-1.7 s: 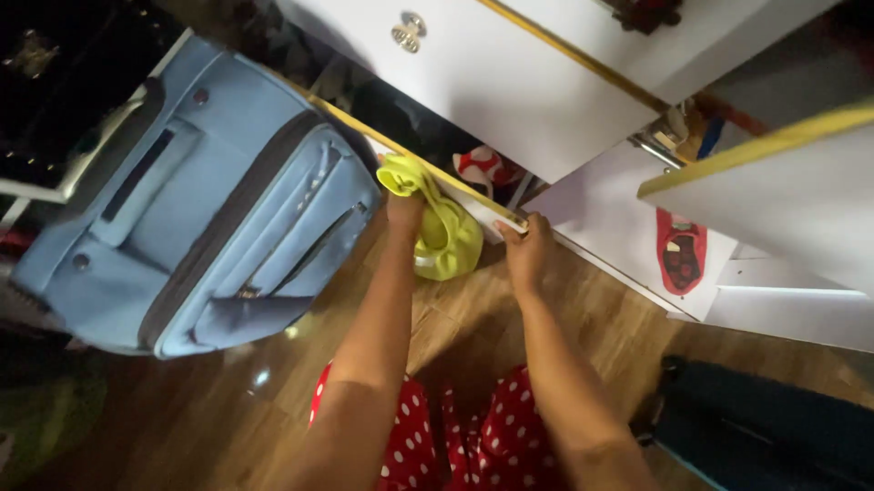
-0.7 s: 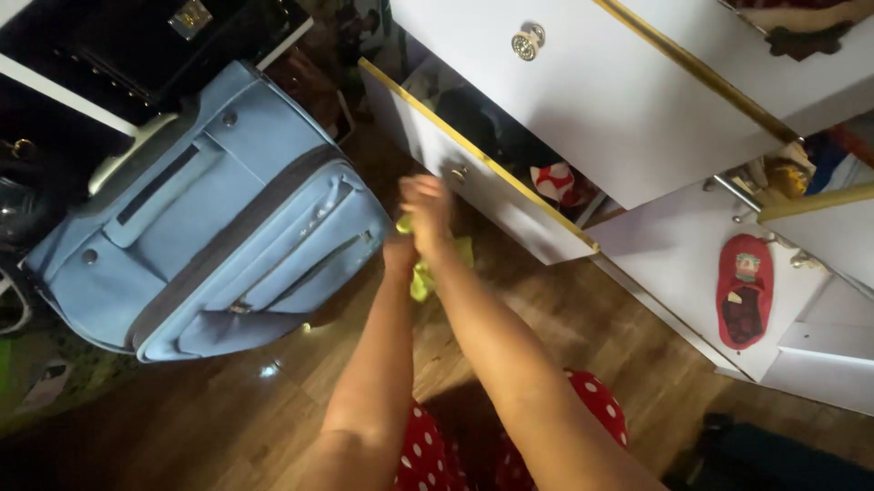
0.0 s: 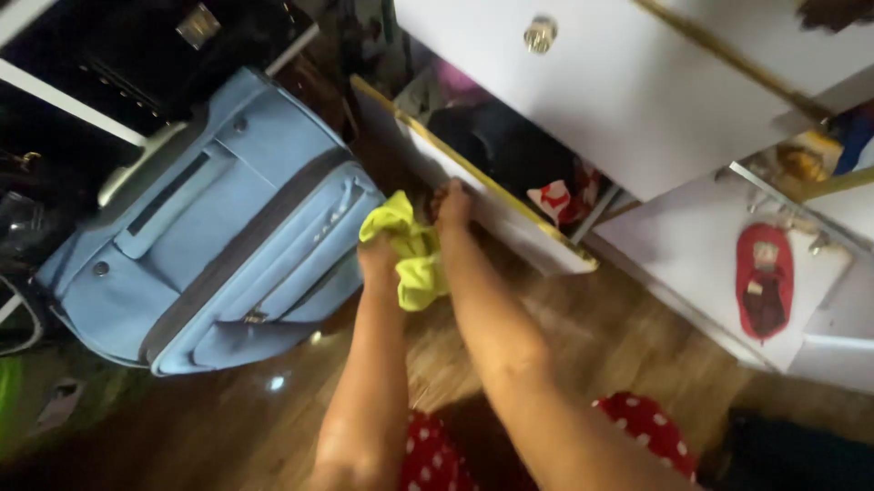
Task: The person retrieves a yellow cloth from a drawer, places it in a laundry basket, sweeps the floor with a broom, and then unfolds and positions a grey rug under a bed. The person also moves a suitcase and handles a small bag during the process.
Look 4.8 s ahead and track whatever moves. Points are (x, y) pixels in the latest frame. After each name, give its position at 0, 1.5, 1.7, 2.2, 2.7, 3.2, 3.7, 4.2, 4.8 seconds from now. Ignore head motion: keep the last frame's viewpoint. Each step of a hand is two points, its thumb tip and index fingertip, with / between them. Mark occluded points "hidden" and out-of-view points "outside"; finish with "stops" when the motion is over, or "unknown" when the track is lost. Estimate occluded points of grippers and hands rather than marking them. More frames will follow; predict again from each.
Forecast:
yellow cloth: (412, 252) (463, 247) (459, 250) (451, 239) (449, 257) (447, 261) (445, 258) (449, 264) (447, 266)
white drawer with gold trim: (464, 180) (461, 175) (464, 183) (449, 187) (448, 208) (438, 199) (426, 186) (440, 207) (439, 208)
thin patterned strap: hidden hidden hidden hidden hidden hidden hidden (455, 121) (509, 194)
left hand: (392, 230)/(390, 218) (462, 195)/(449, 188) (468, 200)/(456, 194) (460, 213)/(447, 204) (456, 221)/(445, 219) (455, 221)/(448, 228) (447, 213)/(442, 210) (451, 222)/(439, 229) (450, 224)/(441, 227)
right hand: (456, 176)/(445, 187) (526, 232)/(537, 222) (525, 234)/(541, 222) (509, 247)/(526, 240) (510, 265)/(523, 256) (431, 124)/(431, 113) (398, 70)/(397, 69) (456, 127)/(457, 145) (530, 174)/(541, 156)

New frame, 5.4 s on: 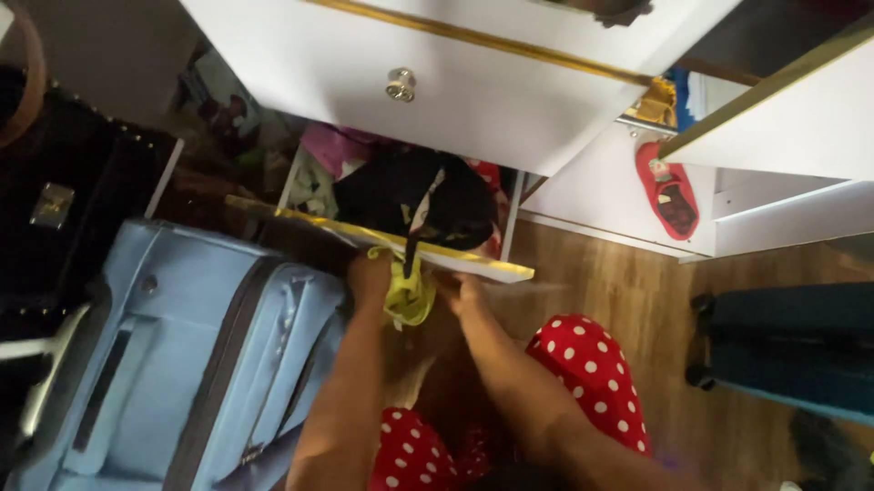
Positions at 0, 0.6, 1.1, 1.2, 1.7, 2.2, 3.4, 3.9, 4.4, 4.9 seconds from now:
yellow cloth: (407, 289) (413, 278) (402, 265) (408, 261) (407, 250) (409, 240) (442, 282) (425, 287) (403, 268) (485, 351)
white drawer with gold trim: (391, 247) (395, 228) (394, 219) (398, 209) (399, 201) (408, 188) (399, 172) (396, 183) (395, 203) (395, 203)
left hand: (386, 253)/(379, 250) (399, 240)/(377, 221) (368, 226)/(346, 217) (370, 218)/(345, 209) (371, 212)/(339, 204) (377, 198)/(340, 182) (406, 246)/(398, 238) (387, 252)/(382, 242) (432, 291)/(415, 270) (503, 430)/(487, 386)
right hand: (449, 269)/(447, 262) (457, 242)/(457, 233) (491, 244)/(488, 243) (490, 236)/(486, 236) (492, 222)/(489, 221) (480, 211)/(478, 207) (399, 171)/(394, 143) (389, 198)/(390, 176) (440, 263)/(450, 235) (556, 307)/(544, 291)

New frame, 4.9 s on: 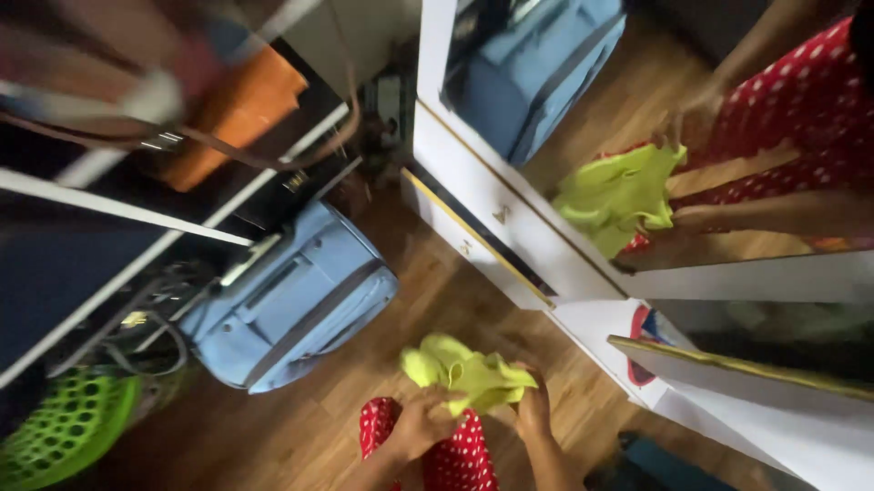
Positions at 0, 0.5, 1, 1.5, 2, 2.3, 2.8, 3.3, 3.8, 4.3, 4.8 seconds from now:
yellow cloth: (467, 375) outside outside outside outside outside outside outside outside outside outside
left hand: (456, 419)/(460, 393) outside outside outside outside outside outside outside outside outside outside
right hand: (519, 375)/(519, 361) outside outside outside outside outside outside outside outside outside outside

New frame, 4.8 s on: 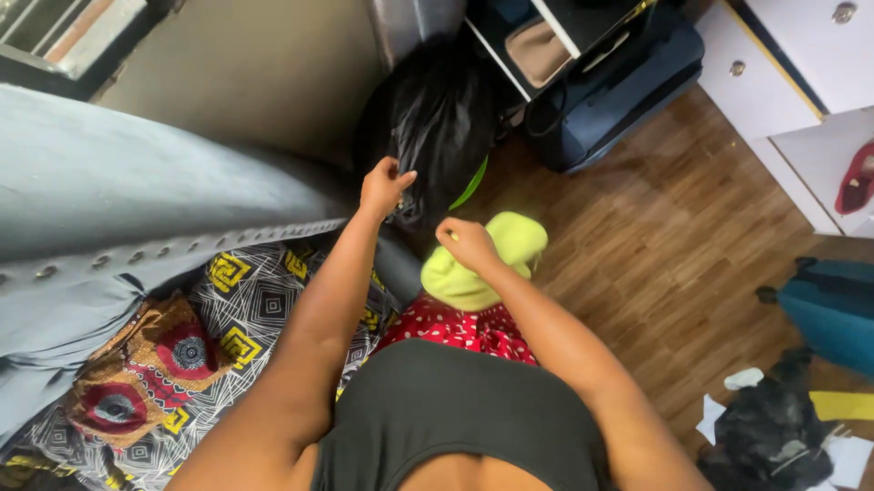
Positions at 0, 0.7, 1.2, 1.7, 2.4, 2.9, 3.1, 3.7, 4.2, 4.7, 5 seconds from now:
yellow cloth: (481, 266) (423, 238) (433, 234) (436, 233) (480, 188) (424, 142) (361, 131) (400, 159) (405, 160) (410, 160) hidden
black laundry bag: (430, 130) (418, 122) (419, 122) (415, 116) (422, 112) (427, 59) (435, 89) (419, 98) (421, 96) (421, 119) (426, 111)
left hand: (413, 178)/(399, 172) (398, 203)/(402, 182) (404, 197)/(407, 190) (388, 186)/(389, 161) (405, 154)/(398, 164) (383, 138)/(397, 142) (391, 143)/(397, 138) (388, 153)/(381, 133) (395, 149)/(394, 129) (424, 170)/(420, 170) (424, 132)/(429, 149)
right hand: (438, 238)/(441, 233) (412, 209)/(417, 213) (416, 209)/(421, 209) (421, 206)/(429, 211) (439, 178)/(450, 177) (484, 93)/(475, 109) (398, 162)/(404, 128) (406, 142)/(406, 133) (401, 164)/(406, 160) (442, 118)/(449, 133) (421, 115)/(433, 132)

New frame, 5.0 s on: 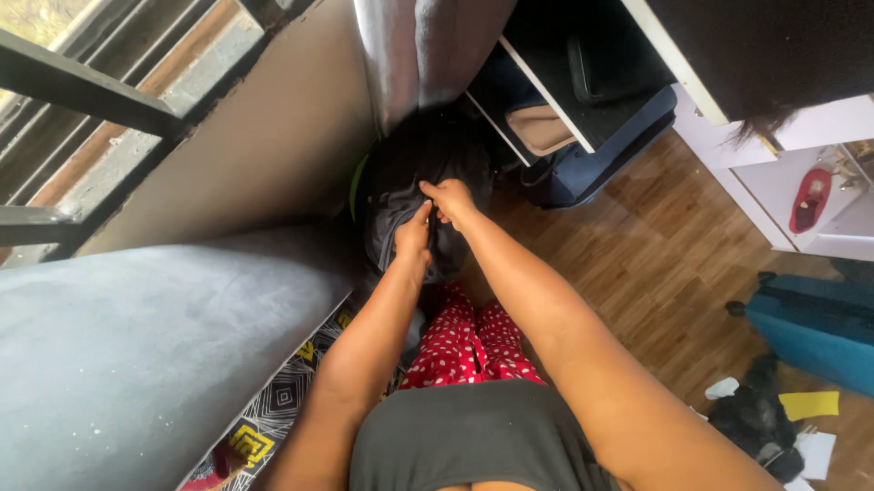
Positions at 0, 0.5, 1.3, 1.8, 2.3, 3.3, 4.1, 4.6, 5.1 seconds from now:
teal hard-shell suitcase: (817, 327) (817, 327) (817, 327) (817, 327) (817, 327) (817, 327) (817, 327) (817, 327) outside
left hand: (428, 202)/(431, 215) (420, 218)/(422, 237) (357, 230)/(357, 242) (507, 270)/(491, 249) (718, 369)/(710, 353) outside (735, 466)/(733, 456) (804, 418)/(801, 418) outside
right hand: (422, 184)/(434, 199) (446, 144)/(447, 155) (474, 185)/(471, 181) (606, 339)/(605, 339) (745, 449)/(735, 441) outside outside outside outside

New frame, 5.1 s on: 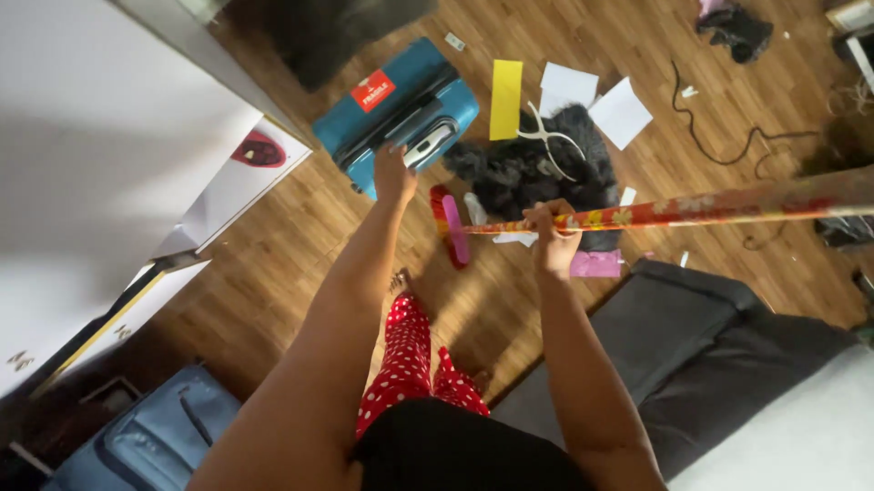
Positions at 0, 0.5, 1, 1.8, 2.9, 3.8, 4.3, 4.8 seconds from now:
broom with pink head and floral handle: (580, 221) (579, 223) (568, 228) (556, 280) (341, 251) (547, 232) (580, 223) (606, 234)
teal hard-shell suitcase: (396, 120) (400, 122) (376, 170) (270, 347) (230, 454) stops
left hand: (411, 170)/(399, 147) (406, 156)/(399, 143) (377, 202)/(363, 187) (279, 379)/(256, 384) (298, 273)/(294, 269) (445, 223)/(439, 221) (456, 197)/(456, 196) (510, 227)/(493, 220)
right hand: (539, 209)/(539, 219) (552, 218)/(552, 221) (540, 213)/(540, 217) (526, 251)/(521, 253) (308, 279)/(304, 268) (559, 228)/(555, 225) (577, 223)/(573, 222) (599, 225)/(594, 230)

